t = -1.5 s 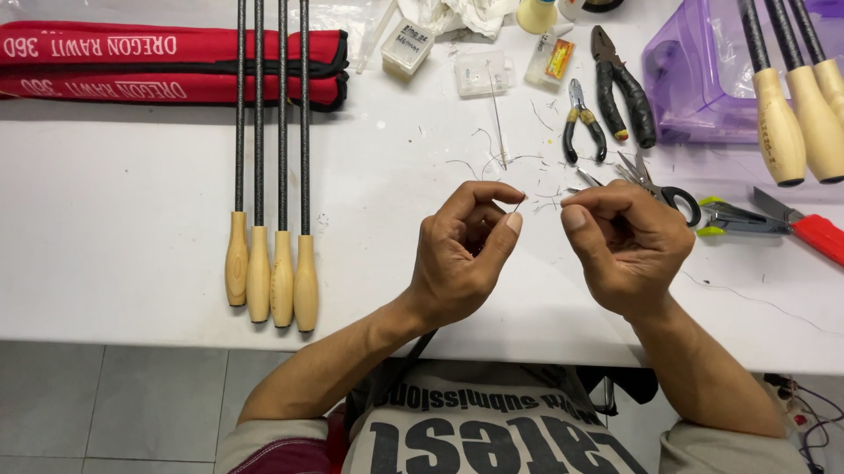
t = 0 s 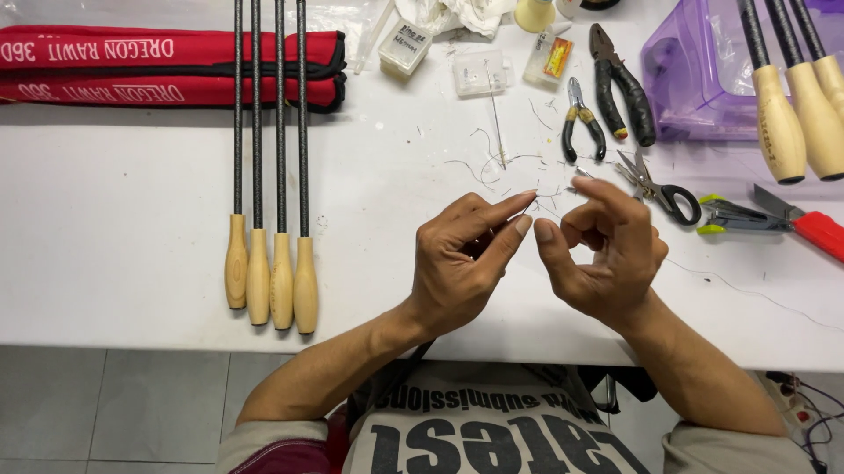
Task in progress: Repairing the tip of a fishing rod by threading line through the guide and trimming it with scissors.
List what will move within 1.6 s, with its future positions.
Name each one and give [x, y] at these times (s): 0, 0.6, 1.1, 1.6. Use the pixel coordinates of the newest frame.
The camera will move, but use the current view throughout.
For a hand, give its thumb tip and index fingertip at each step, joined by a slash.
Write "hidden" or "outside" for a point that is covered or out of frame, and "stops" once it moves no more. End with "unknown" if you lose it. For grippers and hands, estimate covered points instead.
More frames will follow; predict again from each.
thin dark line: [554, 196] [545, 202] [549, 207] [534, 207]
left hand: [520, 220]/[528, 195] [517, 222]/[531, 196] [528, 230]/[543, 204] [512, 203]/[529, 204]
right hand: [543, 220]/[575, 180] [555, 210]/[540, 187] [546, 210]/[548, 195] [541, 216]/[540, 212]

